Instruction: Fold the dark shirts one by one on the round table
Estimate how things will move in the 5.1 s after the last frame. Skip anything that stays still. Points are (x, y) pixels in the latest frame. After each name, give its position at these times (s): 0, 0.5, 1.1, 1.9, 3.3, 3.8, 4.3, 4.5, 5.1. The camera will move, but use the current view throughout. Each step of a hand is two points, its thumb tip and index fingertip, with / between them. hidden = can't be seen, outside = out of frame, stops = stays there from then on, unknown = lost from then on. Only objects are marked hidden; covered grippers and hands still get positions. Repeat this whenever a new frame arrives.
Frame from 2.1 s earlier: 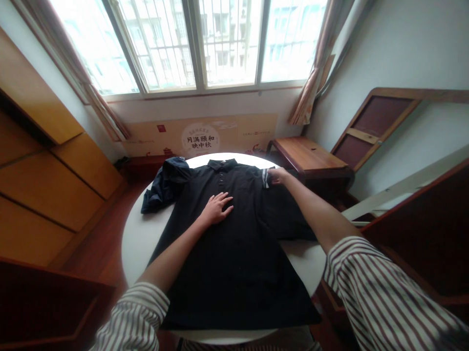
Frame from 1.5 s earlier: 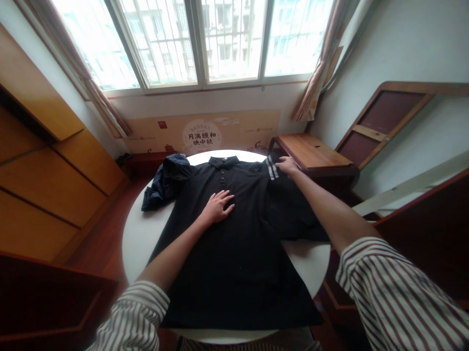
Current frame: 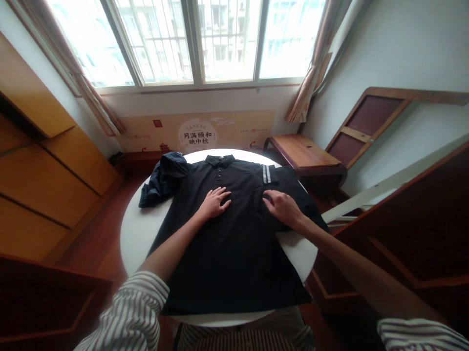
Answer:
left hand: (230, 202)/(230, 193) (236, 217)/(235, 216) (219, 297)/(225, 297) (222, 301)/(222, 297) (153, 292)/(169, 294) (127, 298)/(130, 315) (147, 308)/(152, 305) (169, 252)/(173, 252) (203, 165)/(200, 161)
right hand: (263, 201)/(263, 199) (260, 303)/(257, 278) (247, 296)/(245, 296) (245, 297)/(240, 296) (313, 290)/(281, 280) (319, 294)/(295, 292) (305, 299)/(303, 300) (274, 235)/(278, 239) (248, 170)/(246, 170)

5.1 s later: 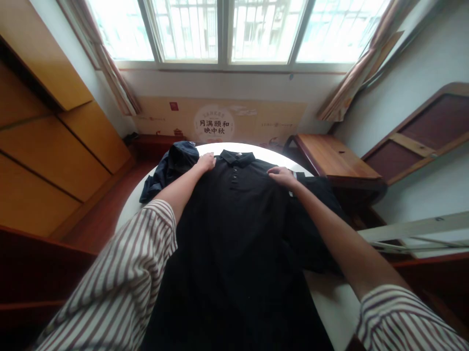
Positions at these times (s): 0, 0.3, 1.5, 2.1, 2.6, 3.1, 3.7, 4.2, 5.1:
black polo shirt with white-striped sleeve: (233, 239) (232, 238) (225, 258) (232, 263) (233, 270) (231, 232) stops
left hand: (217, 160)/(214, 155) (221, 163)/(218, 157) (219, 211)/(225, 209) (193, 195)/(192, 200) (177, 189)/(177, 193) (194, 140)/(187, 146) (206, 163)/(203, 157) (216, 195)/(219, 194) (191, 288)/(203, 283)
right hand: (271, 175)/(267, 173) (269, 169)/(267, 167) (260, 190)/(255, 183) (290, 190)/(288, 197) (296, 196)/(284, 189) (270, 145)/(267, 143) (259, 161)/(265, 151) (295, 217)/(291, 218) (274, 326)/(257, 303)

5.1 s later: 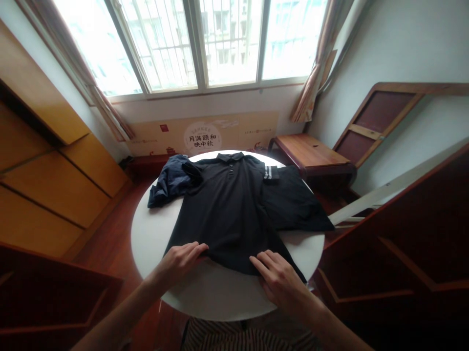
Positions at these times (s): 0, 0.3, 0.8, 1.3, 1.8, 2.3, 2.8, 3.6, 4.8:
black polo shirt with white-striped sleeve: (226, 213) (226, 214) (224, 220) (226, 220) (226, 222) (227, 222) (226, 216) (225, 218) (234, 221)
left hand: (198, 253)/(207, 249) (181, 253)/(201, 246) (184, 270)/(203, 261) (195, 278)/(203, 264) (195, 277)/(203, 264) (196, 277)/(204, 264) (225, 288)/(234, 276) (256, 267)/(263, 264) (143, 280)/(149, 281)
right hand: (263, 273)/(249, 260) (281, 274)/(265, 261) (298, 262)/(291, 258) (274, 169)/(277, 170) (265, 170)/(273, 170) (281, 156)/(282, 151) (273, 188)/(273, 187) (292, 265)/(275, 252) (342, 292)/(325, 294)

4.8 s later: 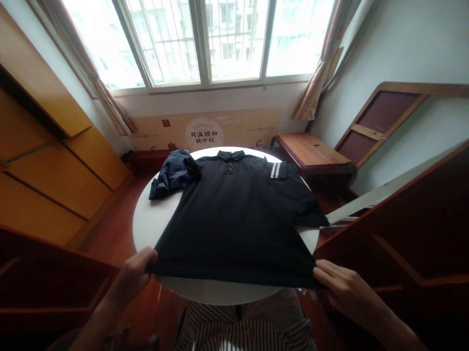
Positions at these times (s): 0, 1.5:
left hand: (144, 266)/(150, 267) (192, 152)/(191, 151)

